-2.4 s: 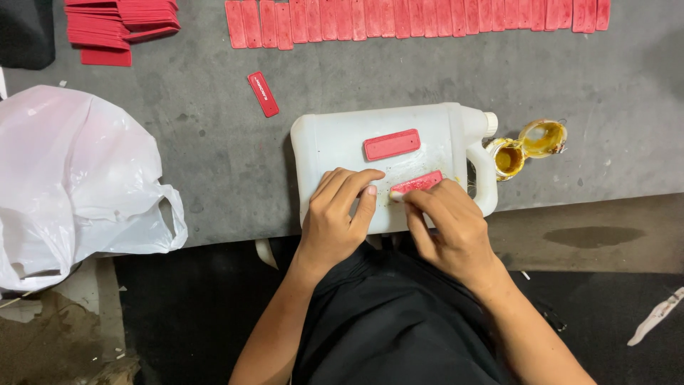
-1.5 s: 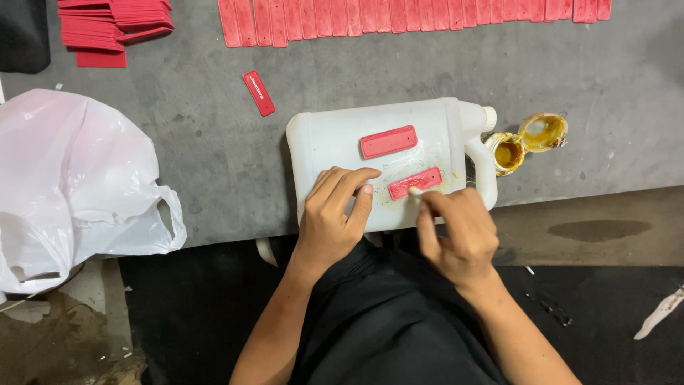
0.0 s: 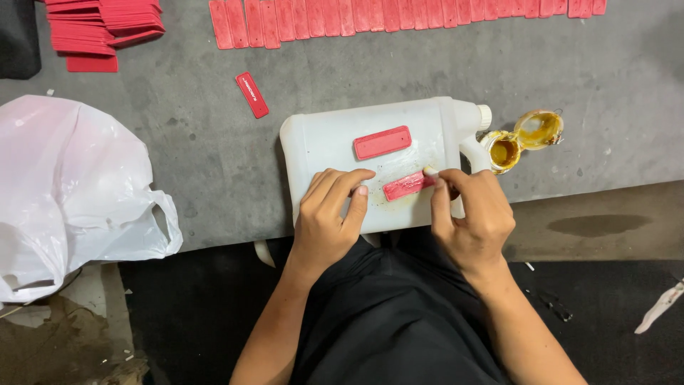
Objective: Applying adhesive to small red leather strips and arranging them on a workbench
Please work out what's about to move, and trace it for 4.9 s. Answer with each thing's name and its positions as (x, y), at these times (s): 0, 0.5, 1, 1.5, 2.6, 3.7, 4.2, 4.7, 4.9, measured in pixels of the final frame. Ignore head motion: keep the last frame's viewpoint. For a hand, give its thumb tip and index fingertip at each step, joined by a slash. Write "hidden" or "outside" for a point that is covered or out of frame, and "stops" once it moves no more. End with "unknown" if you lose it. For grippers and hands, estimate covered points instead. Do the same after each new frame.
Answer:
white glue applicator stick: (433, 174) (433, 177) (424, 179) (434, 174) (435, 172) (441, 172) (430, 188) (420, 194) (444, 186)
left hand: (362, 182)/(376, 172) (390, 196)/(385, 184) stops
right hand: (439, 175)/(434, 175) (441, 180)/(437, 181) (433, 181)/(430, 183) (443, 177)/(438, 177) (448, 175)/(443, 176) (454, 176)/(445, 180) (440, 191)/(435, 194) (425, 202)/(422, 202) (447, 193)/(442, 195)

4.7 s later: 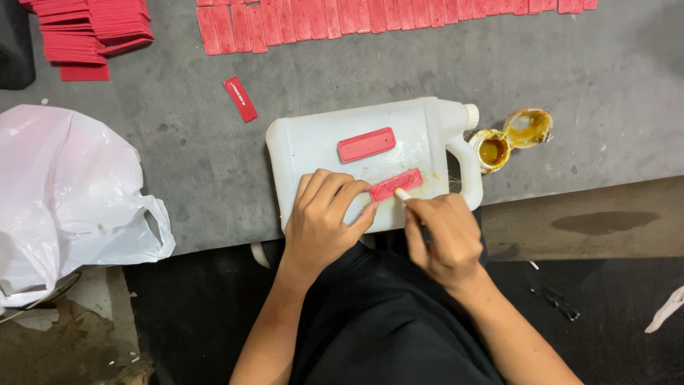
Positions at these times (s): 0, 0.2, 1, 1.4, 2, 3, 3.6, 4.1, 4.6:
white glue applicator stick: (404, 196) (428, 187) (425, 187) (440, 179) (449, 203) (475, 133) outside outside outside
red leather strip: (395, 185) (396, 184) (396, 185) (398, 186) (401, 188) (281, 2) outside outside outside
left hand: (377, 198)/(368, 188) (376, 198)/(368, 190) (362, 198)/(370, 190) (364, 198)/(370, 192) (383, 204)/(376, 189) (253, 6)/outside outside outside outside
right hand: (409, 204)/(406, 204) (431, 194)/(426, 196) (429, 194)/(423, 194) (445, 184)/(441, 183) (462, 203)/(455, 203) (495, 131)/(492, 129) outside outside outside

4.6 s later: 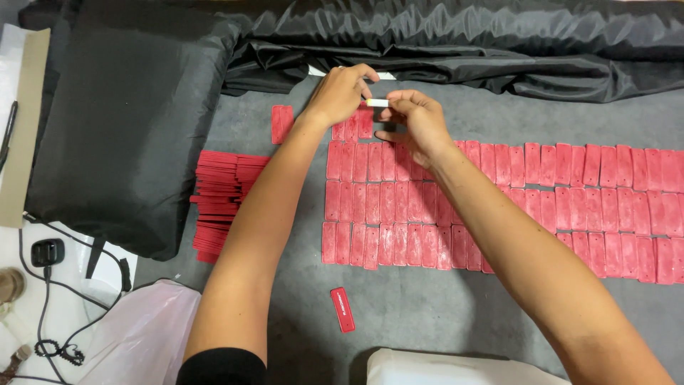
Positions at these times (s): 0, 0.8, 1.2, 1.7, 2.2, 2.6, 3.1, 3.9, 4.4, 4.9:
white glue applicator stick: (379, 103) (469, 122) (545, 173) (572, 190) (628, 322) outside outside outside outside outside
left hand: (350, 85)/(377, 84) (360, 87)/(375, 85) (373, 106)/(379, 92) (378, 113)/(380, 96) (402, 214)/(397, 225) outside outside outside outside outside
right hand: (393, 102)/(389, 97) (488, 123)/(481, 116) (571, 175)/(562, 171) (595, 191)/(591, 196) (658, 332)/(650, 322) outside outside outside outside outside

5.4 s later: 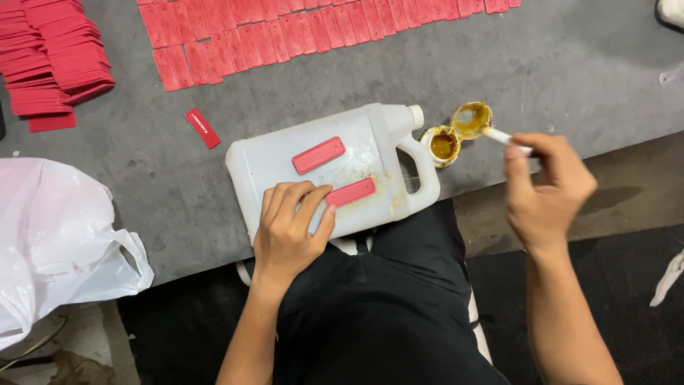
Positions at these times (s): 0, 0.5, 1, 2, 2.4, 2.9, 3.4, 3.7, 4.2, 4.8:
white glue applicator stick: (506, 139) (607, 147) (465, 171) (340, 195) (341, 198) (324, 197) (324, 193) (320, 203) (328, 205) (333, 200)
left hand: (330, 201)/(327, 189) (330, 203)/(328, 194) (326, 202)/(323, 195) (308, 193)/(315, 188) (297, 192)/(306, 186) (293, 191)/(305, 186) (288, 191)/(304, 185) (289, 191)/(303, 185) (290, 190)/(303, 184) (311, 194)/(316, 189)
right hand: (514, 146)/(512, 141) (614, 159)/(620, 155) (480, 172)/(484, 164) (352, 200)/(349, 197) (347, 203)/(343, 200) (338, 200)/(333, 198) (340, 196)/(333, 197) (333, 199)/(327, 200) (340, 208)/(336, 210) (342, 202)/(336, 204)

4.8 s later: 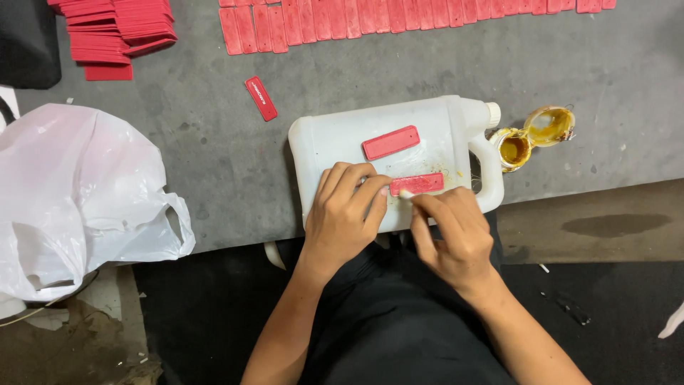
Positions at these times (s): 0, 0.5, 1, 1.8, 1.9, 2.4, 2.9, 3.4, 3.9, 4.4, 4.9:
white glue applicator stick: (408, 196) (403, 196) (444, 181) (438, 179) (458, 179) (445, 178) (452, 180) (449, 185) (439, 194) (451, 183) (449, 186)
right hand: (417, 199)/(412, 200) (418, 202)/(413, 201) (448, 189)/(442, 188) (449, 183)/(443, 184) (465, 181)/(460, 183) (460, 183)/(453, 184) (461, 189)/(454, 192) (457, 194)/(451, 195) (444, 205)/(439, 205) (458, 192)/(453, 192) (456, 196)/(449, 196)

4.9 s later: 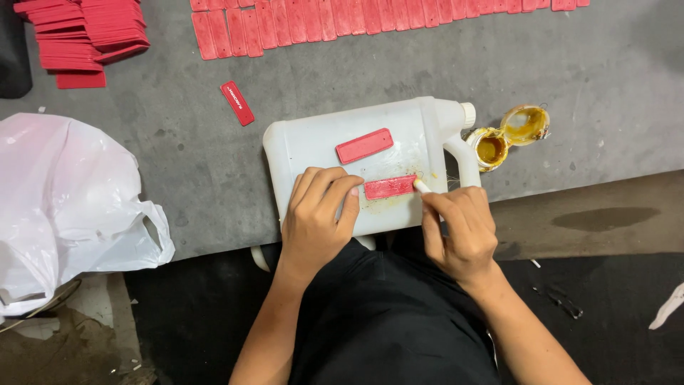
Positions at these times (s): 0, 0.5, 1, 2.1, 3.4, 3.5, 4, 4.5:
white glue applicator stick: (422, 187) (407, 187) (423, 182) (381, 221) (474, 141) (465, 93) outside outside
red leather strip: (391, 187) (392, 187) (393, 187) (394, 187) (382, 140) (344, 59) outside outside
left hand: (353, 185)/(361, 183) (354, 185)/(361, 184) (355, 186)/(363, 183) (365, 195)/(369, 183) (355, 155)/(351, 123) (311, 74)/(307, 45) outside outside
right hand: (429, 197)/(423, 198) (412, 199)/(407, 197) (430, 192)/(424, 191) (389, 230)/(383, 229) (491, 143)/(490, 142) (479, 90)/(478, 89) outside outside

